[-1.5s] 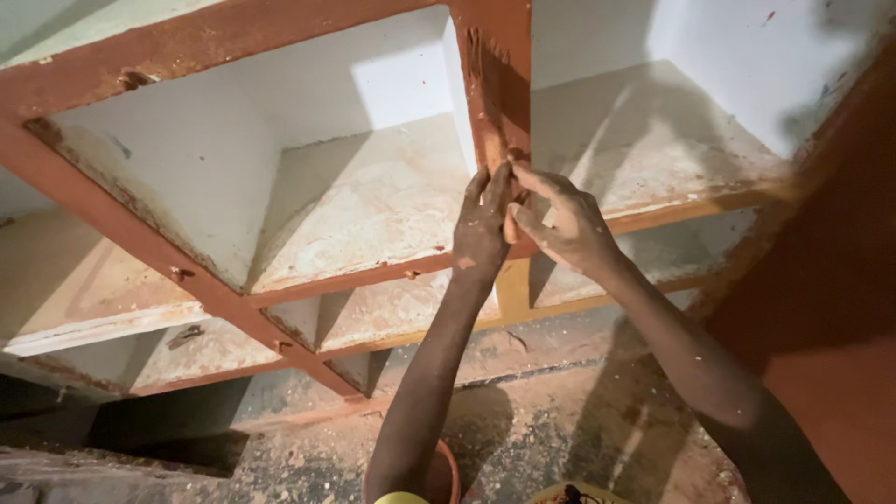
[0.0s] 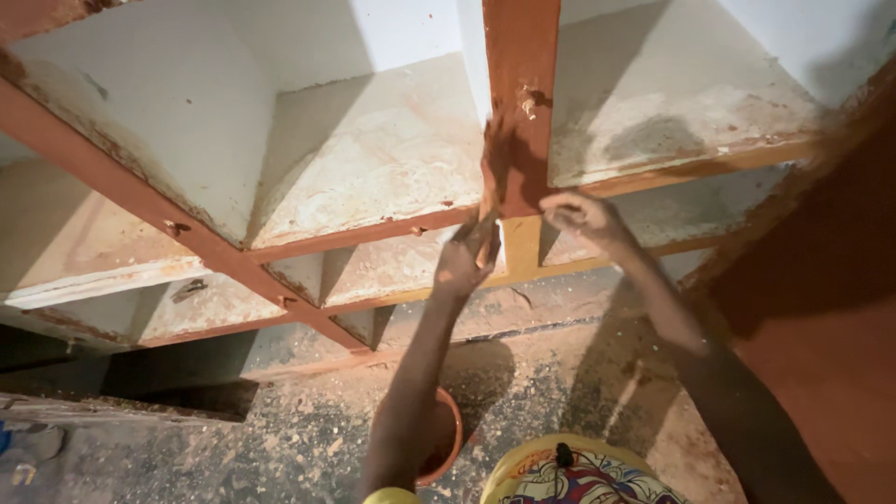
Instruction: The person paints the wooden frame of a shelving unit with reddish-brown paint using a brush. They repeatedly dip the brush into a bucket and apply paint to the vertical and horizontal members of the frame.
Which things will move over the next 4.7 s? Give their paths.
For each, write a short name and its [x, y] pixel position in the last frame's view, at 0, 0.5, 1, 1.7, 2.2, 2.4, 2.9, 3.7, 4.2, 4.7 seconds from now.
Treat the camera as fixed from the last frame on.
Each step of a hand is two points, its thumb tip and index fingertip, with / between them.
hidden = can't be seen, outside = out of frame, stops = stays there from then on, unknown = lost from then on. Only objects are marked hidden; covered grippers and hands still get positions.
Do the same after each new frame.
paintbrush with orange handle: [491, 185] [518, 213] [580, 142] [605, 63] [619, 75] outside outside outside outside outside
left hand: [497, 240]/[496, 207] [524, 256]/[508, 220] [511, 237]/[498, 214] [510, 210]/[500, 183] [571, 168]/[559, 147] [592, 133]/[585, 105] [593, 20]/outside outside outside outside
right hand: [553, 218]/[548, 210] [528, 231]/[519, 229] [565, 213]/[588, 172] [642, 69]/[652, 38] [669, 81]/[655, 57] outside outside outside outside outside

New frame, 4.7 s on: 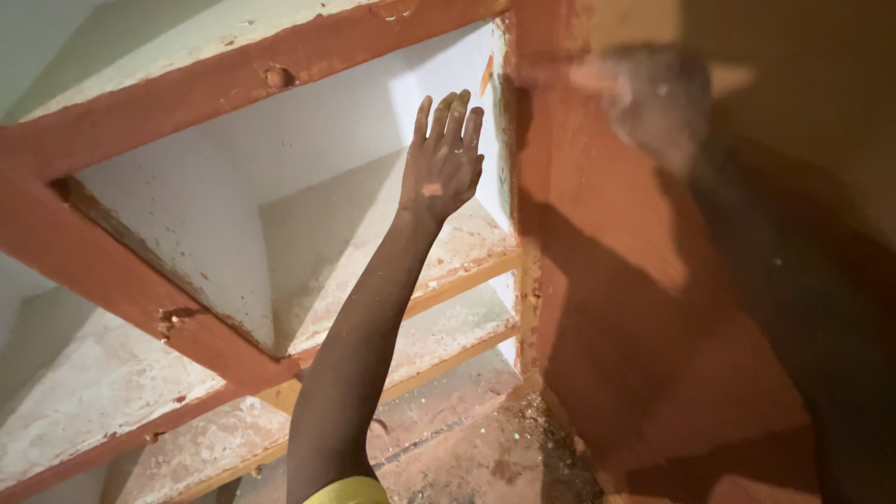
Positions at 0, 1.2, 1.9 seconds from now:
paintbrush with orange handle: [595, 74] [602, 189] [590, 180]
left hand: [477, 157]/[473, 109] [522, 281]/[507, 272] [512, 277]/[510, 282]
right hand: [615, 102]/[590, 84] [619, 238]/[628, 221] [613, 226]/[607, 190]

